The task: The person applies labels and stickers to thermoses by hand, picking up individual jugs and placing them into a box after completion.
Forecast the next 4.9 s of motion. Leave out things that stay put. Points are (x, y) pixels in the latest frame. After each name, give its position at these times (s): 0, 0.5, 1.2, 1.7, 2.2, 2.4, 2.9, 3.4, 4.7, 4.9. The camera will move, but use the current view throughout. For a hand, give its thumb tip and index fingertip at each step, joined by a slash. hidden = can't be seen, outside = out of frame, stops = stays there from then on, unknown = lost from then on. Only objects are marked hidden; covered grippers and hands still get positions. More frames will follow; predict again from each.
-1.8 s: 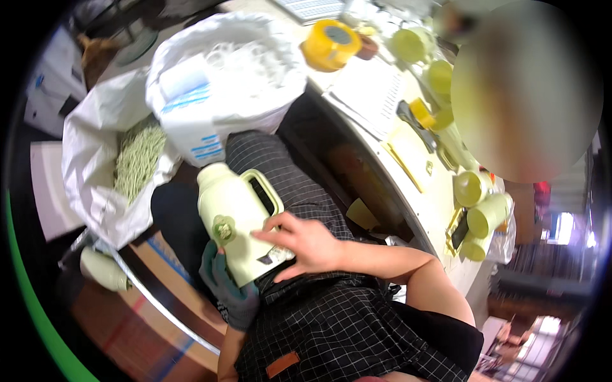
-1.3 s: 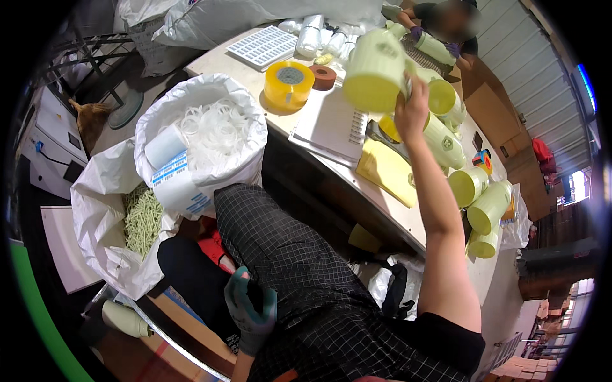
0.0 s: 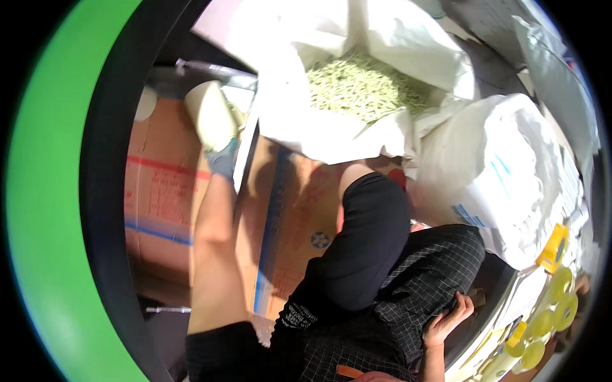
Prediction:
pale green thermos jug: (212, 115) (416, 261) (413, 316) (410, 317) (446, 297) (429, 335) (435, 324) (424, 298) (417, 301) (417, 301)
thin pale green plastic stick: hidden (328, 332) (383, 338) hidden hidden hidden hidden hidden hidden hidden
translucent white sealing ring: hidden hidden hidden hidden hidden hidden (500, 247) (427, 297) (424, 313) (424, 313)
left hand: (232, 135)/(215, 137) (326, 277)/(351, 258) (400, 328)/(413, 314) (391, 327)/(399, 320) (431, 298)/(453, 293) (417, 344)/(443, 315) (418, 331)/(450, 320) (409, 317)/(413, 301) (458, 201)/(453, 175) (452, 207)/(453, 178)
right hand: (446, 309)/(459, 292) (364, 323)/(382, 320) (381, 320)/(425, 287) (367, 316)/(411, 290) (483, 227)/(512, 216) (516, 196)/(521, 204) (492, 261)/(495, 253) (403, 330)/(425, 315) (466, 263)/(487, 242) (461, 229)/(461, 213)

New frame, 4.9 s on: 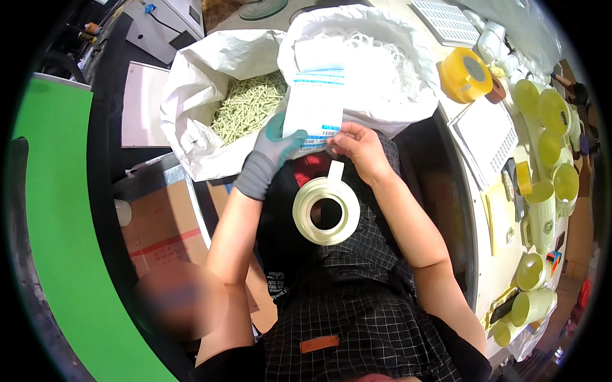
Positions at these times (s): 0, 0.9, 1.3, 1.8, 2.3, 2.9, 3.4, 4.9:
pale green thermos jug: (326, 210) (326, 210) (342, 221) (329, 214) (328, 216) (332, 225) (346, 220) (329, 198)
small blue and white barcode label: hidden hidden (389, 242) (295, 202) (292, 206) hidden hidden hidden
left hand: (306, 130)/(299, 113) (311, 155)/(307, 148) (363, 242)/(361, 236) (281, 212)/(279, 205) (283, 214)/(277, 208) (292, 213)/(288, 201) (297, 233)/(301, 221) (458, 203)/(475, 175)
right hand: (334, 137)/(330, 127) (353, 150)/(352, 132) (393, 254)/(375, 236) (359, 268)/(378, 213) (356, 266)/(371, 220) (375, 272)/(378, 213) (372, 224)/(382, 171) (489, 183)/(492, 183)

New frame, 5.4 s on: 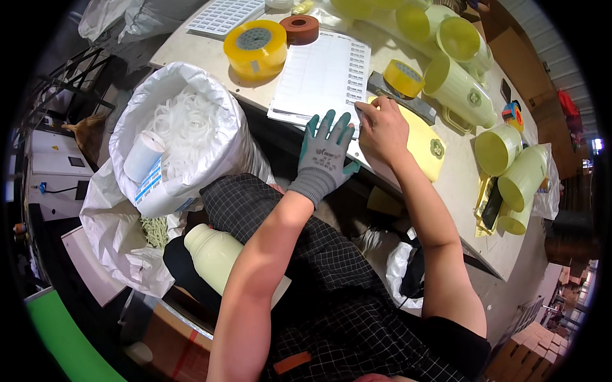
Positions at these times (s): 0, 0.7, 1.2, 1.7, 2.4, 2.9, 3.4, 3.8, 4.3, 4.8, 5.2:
pale green thermos jug: (226, 261) (234, 264) (246, 266) (249, 266) (246, 265) (240, 278) (226, 259) stops
small brand logo sticker: (352, 103) (279, 196) (226, 270) (226, 272) (227, 267) hidden hidden hidden hidden hidden hidden
small blade with wrapped handle: (363, 115) (263, 234) (248, 261) (247, 261) (246, 263) (277, 270) (441, 174) (436, 172) (426, 166) (424, 158) (456, 146)
green flower-shaped sticker: (437, 148) (437, 148) (437, 148) (437, 148) (437, 148) (437, 148) (437, 148) (437, 148) (437, 148) (428, 141) (454, 126)
left hand: (354, 163)/(348, 125) (253, 283)/(235, 276) (260, 291)/(246, 290) (266, 292)/(248, 289) (259, 292)/(240, 287) (186, 246)/(186, 236) (392, 207)/(401, 168) (410, 195)/(419, 165) (405, 189)/(412, 157) (407, 189)/(413, 158) (411, 188)/(417, 156)
right hand: (363, 115)/(359, 107) (263, 241)/(238, 239) (251, 264)/(227, 268) (250, 265)/(226, 268) (252, 262)/(231, 258) (269, 273)/(256, 264) (439, 171)/(440, 166) (434, 173)/(435, 168) (425, 168)/(427, 163) (425, 164)/(424, 155) (454, 150)/(454, 135)

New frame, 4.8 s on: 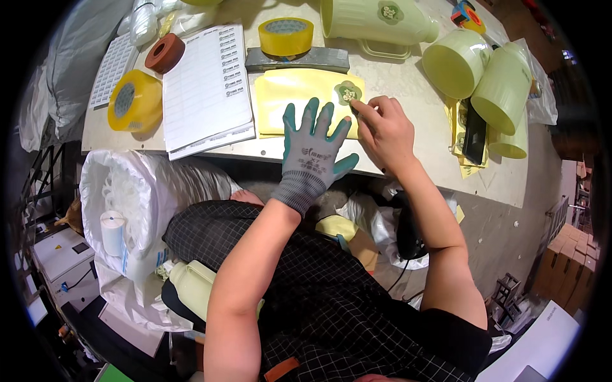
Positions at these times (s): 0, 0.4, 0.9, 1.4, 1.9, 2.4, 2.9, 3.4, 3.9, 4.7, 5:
pale green thermos jug: (201, 288) (201, 288) (201, 288) (218, 305) (217, 305) (214, 300) (105, 66) hidden hidden hidden hidden
small blade with wrapped handle: (358, 113) (386, 85) (252, 243) (224, 292) (228, 313) (248, 316) (281, 225) (325, 113) (331, 111) hidden hidden
green flower-shaped sticker: (348, 93) (365, 62) (202, 261) (202, 327) (203, 328) (199, 322) (75, 52) hidden hidden hidden hidden
yellow sticker backing sheet: (308, 97) (308, 97) (308, 97) (308, 97) (308, 97) (308, 97) (308, 97) (303, 94) (306, 89) (312, 156) (344, 167)
left hand: (351, 156)/(344, 118) (354, 155)/(346, 114) (212, 245)/(212, 238) (209, 319)/(215, 317) (217, 312)/(222, 311) (232, 316)/(239, 318) (240, 312)/(239, 311) (233, 314)/(237, 316) stops
right hand: (362, 119)/(356, 109) (384, 91)/(376, 72) (257, 242)/(224, 254) (229, 297)/(208, 293) (234, 306)/(207, 316) (252, 309)/(226, 316) (130, 42)/(101, 42) (315, 124)/(318, 104) (326, 116)/(322, 101) (328, 136)/(325, 136) (338, 129)/(334, 131)

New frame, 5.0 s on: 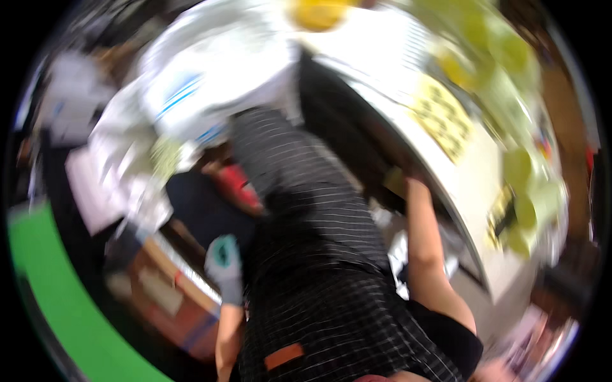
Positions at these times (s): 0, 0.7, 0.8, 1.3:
pale green thermos jug: (161, 290) (161, 290) (161, 290) (157, 268)
left hand: (231, 238)/(230, 237) (180, 285)/(186, 298) (181, 293)/(194, 301) (144, 281)/(150, 273)
right hand: (412, 151)/(406, 150) (462, 91)/(480, 82) (427, 89)/(438, 70) (329, 118)/(319, 99)

